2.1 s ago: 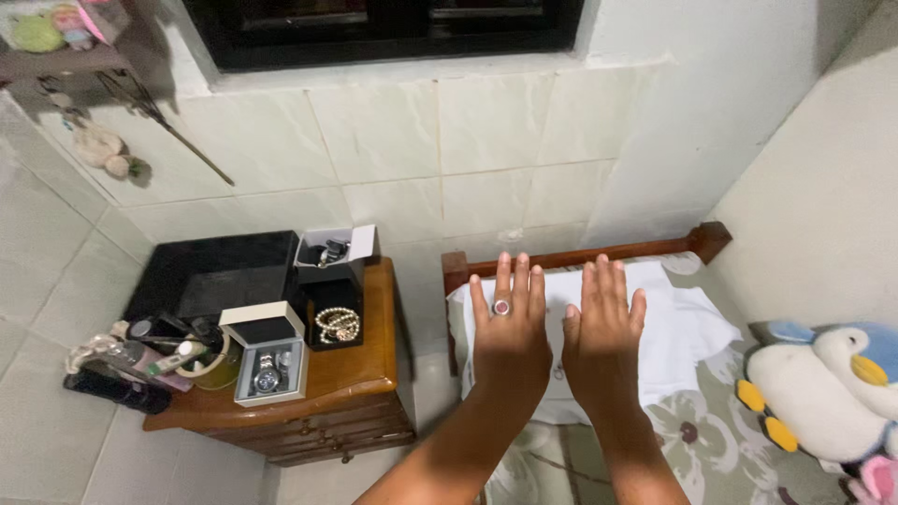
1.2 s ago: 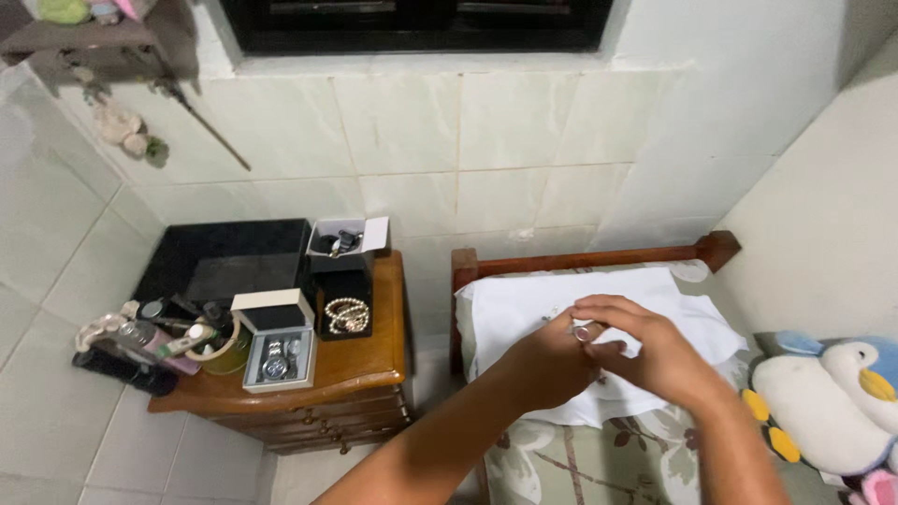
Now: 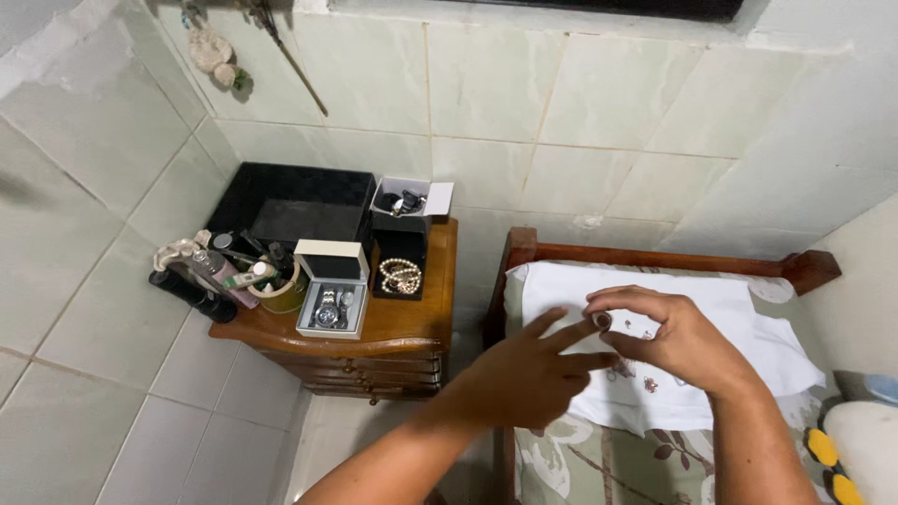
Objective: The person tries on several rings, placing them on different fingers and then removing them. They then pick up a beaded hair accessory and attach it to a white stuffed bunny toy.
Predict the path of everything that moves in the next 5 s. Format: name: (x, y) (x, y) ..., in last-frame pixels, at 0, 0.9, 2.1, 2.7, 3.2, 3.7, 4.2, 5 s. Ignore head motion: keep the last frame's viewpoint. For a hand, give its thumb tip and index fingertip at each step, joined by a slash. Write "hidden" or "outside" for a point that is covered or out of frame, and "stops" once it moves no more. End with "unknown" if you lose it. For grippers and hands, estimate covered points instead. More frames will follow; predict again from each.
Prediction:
ring with round pink stone: (602, 321) (531, 302) hidden hidden hidden hidden hidden hidden
left hand: (552, 408)/(562, 385) (528, 316)/(532, 304) (395, 296)/(389, 307) (407, 281)/(397, 280) (569, 328)/(577, 323) (652, 377)/(657, 365) (647, 367)/(644, 369) (658, 366)/(655, 367)
right hand: (604, 338)/(586, 302) (532, 315)/(524, 294) (524, 309)/(527, 303) (575, 335)/(577, 325) (636, 410)/(641, 416) outside outside outside

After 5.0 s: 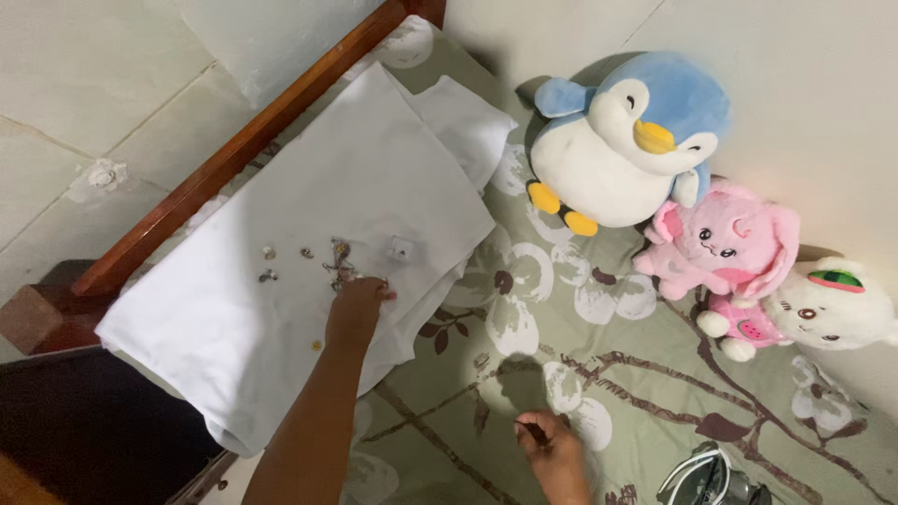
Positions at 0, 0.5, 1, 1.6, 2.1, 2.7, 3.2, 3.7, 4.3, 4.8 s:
wide ornate silver ring: hidden hidden hidden (447, 483) outside outside outside outside outside hidden
left hand: (380, 291)/(380, 289) (359, 275)/(365, 281) (392, 330)/(400, 323) outside/(435, 499) outside outside outside outside outside unknown
right hand: (518, 428)/(519, 419) (519, 426)/(518, 419) (511, 430)/(508, 425) (454, 482)/(447, 463) outside outside outside outside outside unknown

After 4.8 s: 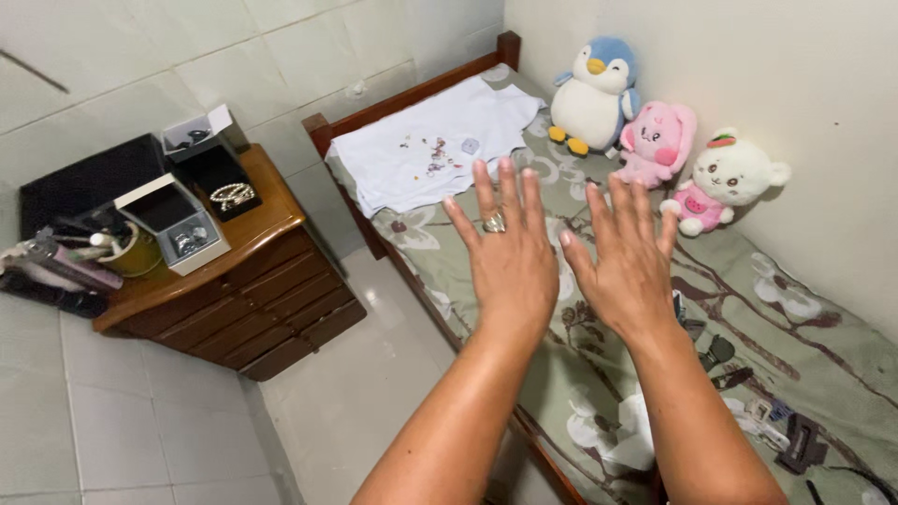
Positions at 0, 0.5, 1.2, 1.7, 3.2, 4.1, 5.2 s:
wide ornate silver ring: (494, 223) (353, 230) (118, 338) outside (193, 120) (205, 76) hidden
left hand: (541, 234)/(523, 172) (418, 224)/(369, 172) (198, 299)/(123, 259) (78, 303)/outside (207, 139)/(216, 139) (183, 98)/(168, 81) (204, 190)/(201, 191)
right hand: (564, 238)/(594, 186) (427, 226)/(442, 174) (196, 300)/(190, 234) (47, 290)/(34, 228) (200, 127)/(172, 109) (217, 81)/(193, 69) (238, 165)/(234, 156)

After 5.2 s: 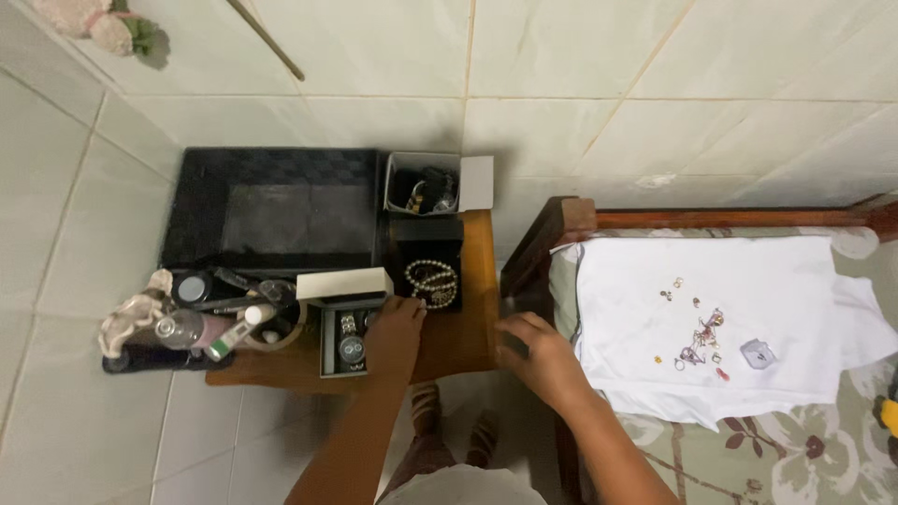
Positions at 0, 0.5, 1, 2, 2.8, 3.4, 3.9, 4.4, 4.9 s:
thin silver ring with small white stone: hidden hidden hidden hidden hidden (748, 415) outside outside hidden
left hand: (422, 311)/(417, 305) (422, 312)/(423, 308) (420, 316)/(422, 298) (611, 365)/(611, 359) (586, 378)/(588, 368) (725, 425)/(727, 398) outside outside unknown
right hand: (501, 351)/(501, 326) (497, 350)/(497, 329) (494, 343)/(494, 320) (686, 400)/(692, 392) (685, 363)/(687, 360) (750, 435)/(756, 427) outside outside outside

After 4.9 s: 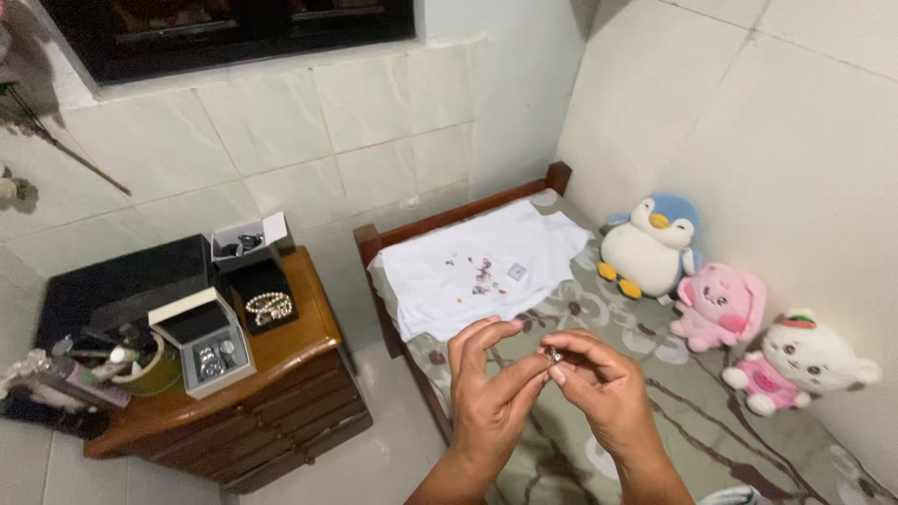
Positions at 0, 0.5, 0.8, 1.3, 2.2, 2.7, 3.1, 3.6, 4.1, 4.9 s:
thin silver ring with small white stone: (553, 355) (643, 396) (612, 424) (576, 482) (590, 454) (568, 503) (493, 456) (385, 437) (470, 423) (388, 403)
left hand: (547, 376)/(547, 355) outside/(648, 495) outside outside outside outside (541, 469)/(573, 415) (427, 417)/(410, 364) (516, 405)/(504, 359) (446, 375)/(406, 319)
right hand: (555, 372)/(550, 342) (662, 410)/(626, 380) (627, 440)/(600, 414) (599, 501)/(572, 472) (608, 470)/(582, 443) outside (591, 391)/(574, 357) (545, 394)/(558, 360) (544, 397)/(553, 365) (554, 364)/(596, 315)

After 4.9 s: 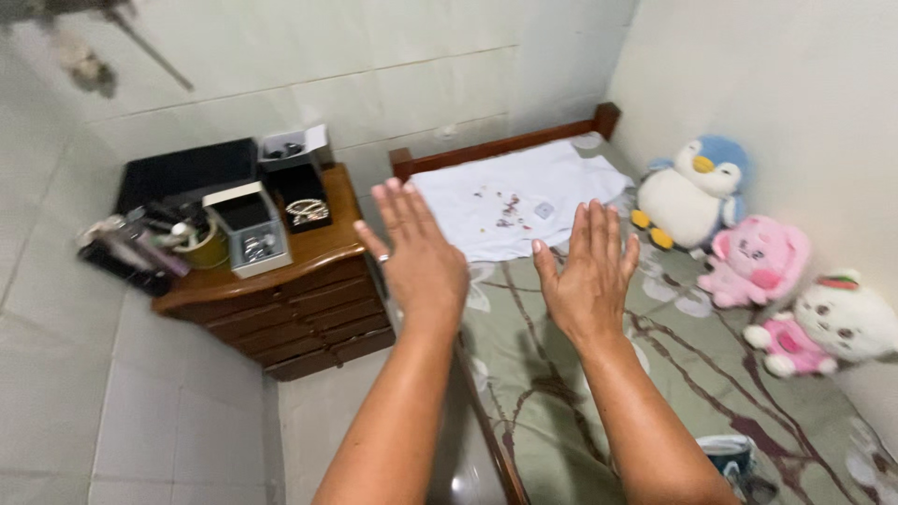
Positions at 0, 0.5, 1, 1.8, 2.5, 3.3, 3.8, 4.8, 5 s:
thin silver ring with small white stone: (383, 258) (212, 344) (109, 406) (150, 244) (284, 215) hidden hidden hidden hidden
left hand: (438, 245)/(405, 186) (294, 301)/(210, 265) (191, 344)/(99, 328) (206, 257)/(206, 229) (304, 246)/(302, 236) (319, 242)/(319, 237) (320, 248)/(321, 243) (379, 185)/(368, 159) (403, 195)/(393, 163)
right hand: (537, 245)/(587, 206) (354, 252)/(388, 201) (187, 307)/(208, 249) (187, 170)/(201, 140) (287, 216)/(284, 214) (301, 194)/(301, 190) (302, 212)/(299, 204) (392, 180)/(407, 156) (419, 191)/(439, 169)

